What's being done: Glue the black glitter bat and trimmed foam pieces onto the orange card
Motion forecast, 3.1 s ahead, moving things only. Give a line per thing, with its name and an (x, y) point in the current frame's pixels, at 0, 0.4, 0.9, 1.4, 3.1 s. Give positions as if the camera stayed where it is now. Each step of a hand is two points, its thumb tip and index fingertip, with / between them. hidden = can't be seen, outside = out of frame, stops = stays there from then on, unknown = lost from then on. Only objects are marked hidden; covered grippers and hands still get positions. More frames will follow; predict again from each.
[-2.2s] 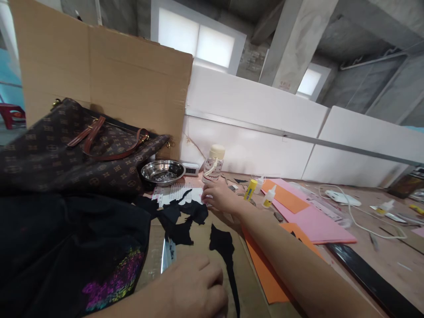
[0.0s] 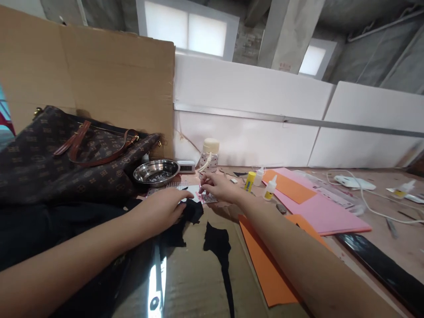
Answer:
small thin sticker strip: (199, 187) (199, 190) (194, 190) (193, 190) (222, 201)
right hand: (195, 189)/(195, 185) (194, 191)/(195, 187) (192, 197)/(193, 190) (191, 197)/(192, 190) (215, 214)/(225, 218)

